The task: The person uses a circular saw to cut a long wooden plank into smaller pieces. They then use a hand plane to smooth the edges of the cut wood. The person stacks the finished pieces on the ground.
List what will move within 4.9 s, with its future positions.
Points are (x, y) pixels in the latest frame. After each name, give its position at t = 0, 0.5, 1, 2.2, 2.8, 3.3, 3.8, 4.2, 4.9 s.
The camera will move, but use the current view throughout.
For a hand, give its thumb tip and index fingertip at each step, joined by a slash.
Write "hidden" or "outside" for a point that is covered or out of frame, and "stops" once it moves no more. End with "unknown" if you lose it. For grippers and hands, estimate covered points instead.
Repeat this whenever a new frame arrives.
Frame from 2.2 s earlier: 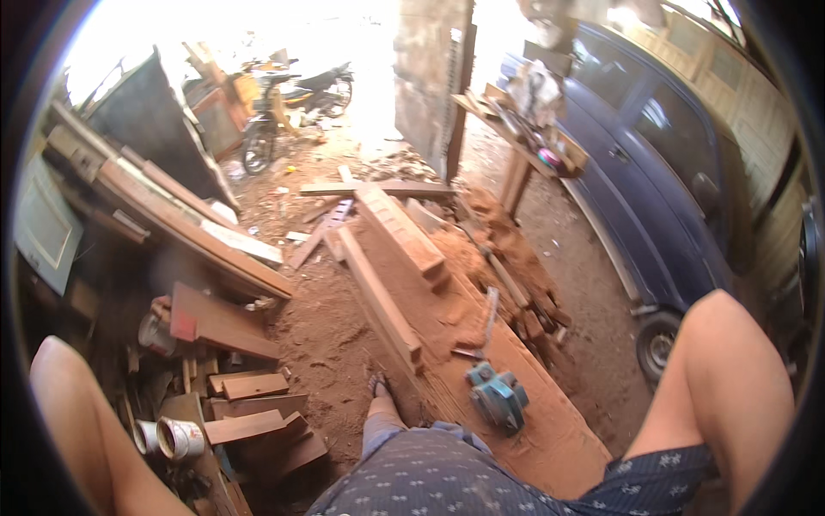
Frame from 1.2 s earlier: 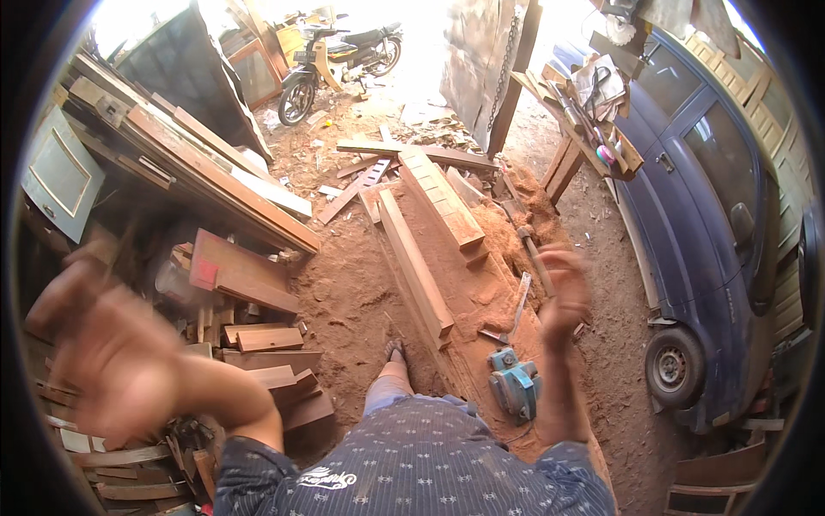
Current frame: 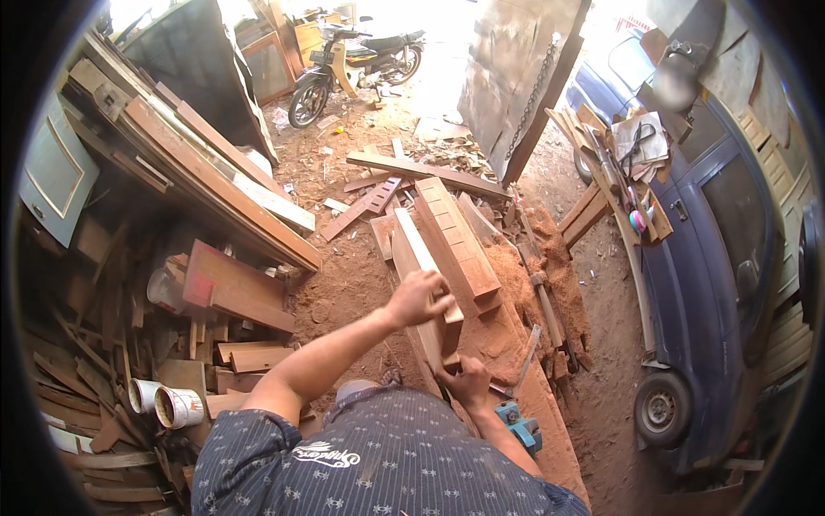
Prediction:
wooden plank with a dark crack: (423, 264) (415, 246) (412, 231) (415, 226) (442, 230) (423, 273) (420, 298) (440, 319) (447, 323)
plain wooden plank: (427, 329) (427, 300) (430, 285) (391, 284) (388, 295) (429, 352) (419, 336) (484, 385) (484, 385)
left hand: (452, 300)/(442, 291) (421, 214)/(418, 217) (415, 196)/(416, 201) (422, 193)/(420, 195) (444, 193)/(435, 195) (470, 315)/(466, 301) (467, 357)/(451, 334) (442, 342)/(436, 326) (432, 330)/(457, 322)
right hand: (439, 368)/(450, 366) (429, 299)/(442, 293) (422, 280)/(436, 277) (422, 273)/(436, 267) (448, 272)/(461, 267) (463, 373)/(474, 369) (454, 401)/(464, 395) (476, 394)/(481, 369) (470, 367)/(482, 330)

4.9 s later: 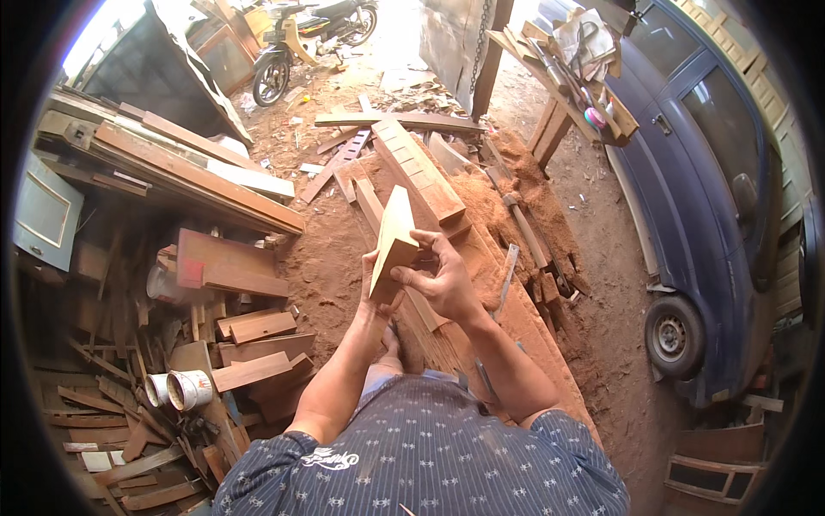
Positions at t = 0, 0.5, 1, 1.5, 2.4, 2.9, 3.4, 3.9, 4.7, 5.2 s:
wooden plank with a dark crack: (393, 241) (402, 236) (441, 248) (454, 267) stops
plain wooden plank: (410, 286) (410, 286) (410, 286) (374, 240) (332, 198) (362, 234) (383, 250) (382, 236) stops
teal electric planer: (482, 382) (482, 382) (482, 382) (482, 382) (492, 369) (499, 391) (434, 359) (388, 338) (348, 298) (346, 272)
left hand: (377, 250)/(403, 240) (378, 242)/(401, 233) (442, 279)/(421, 270) (430, 327)/(419, 296) (358, 189)/(325, 186) (414, 302)/(400, 284) (422, 319)/(411, 298) (404, 265)/(394, 244) (396, 267)/(388, 247) (405, 344)/(402, 342)
right hand: (396, 272)/(411, 235) (407, 249)/(430, 210) (485, 275)/(490, 261) (517, 313)/(523, 310) (510, 376)/(515, 368) (530, 387)/(536, 381) (513, 377)/(510, 382) (459, 364)/(457, 369) (430, 327)/(431, 339) (418, 303)/(420, 316)

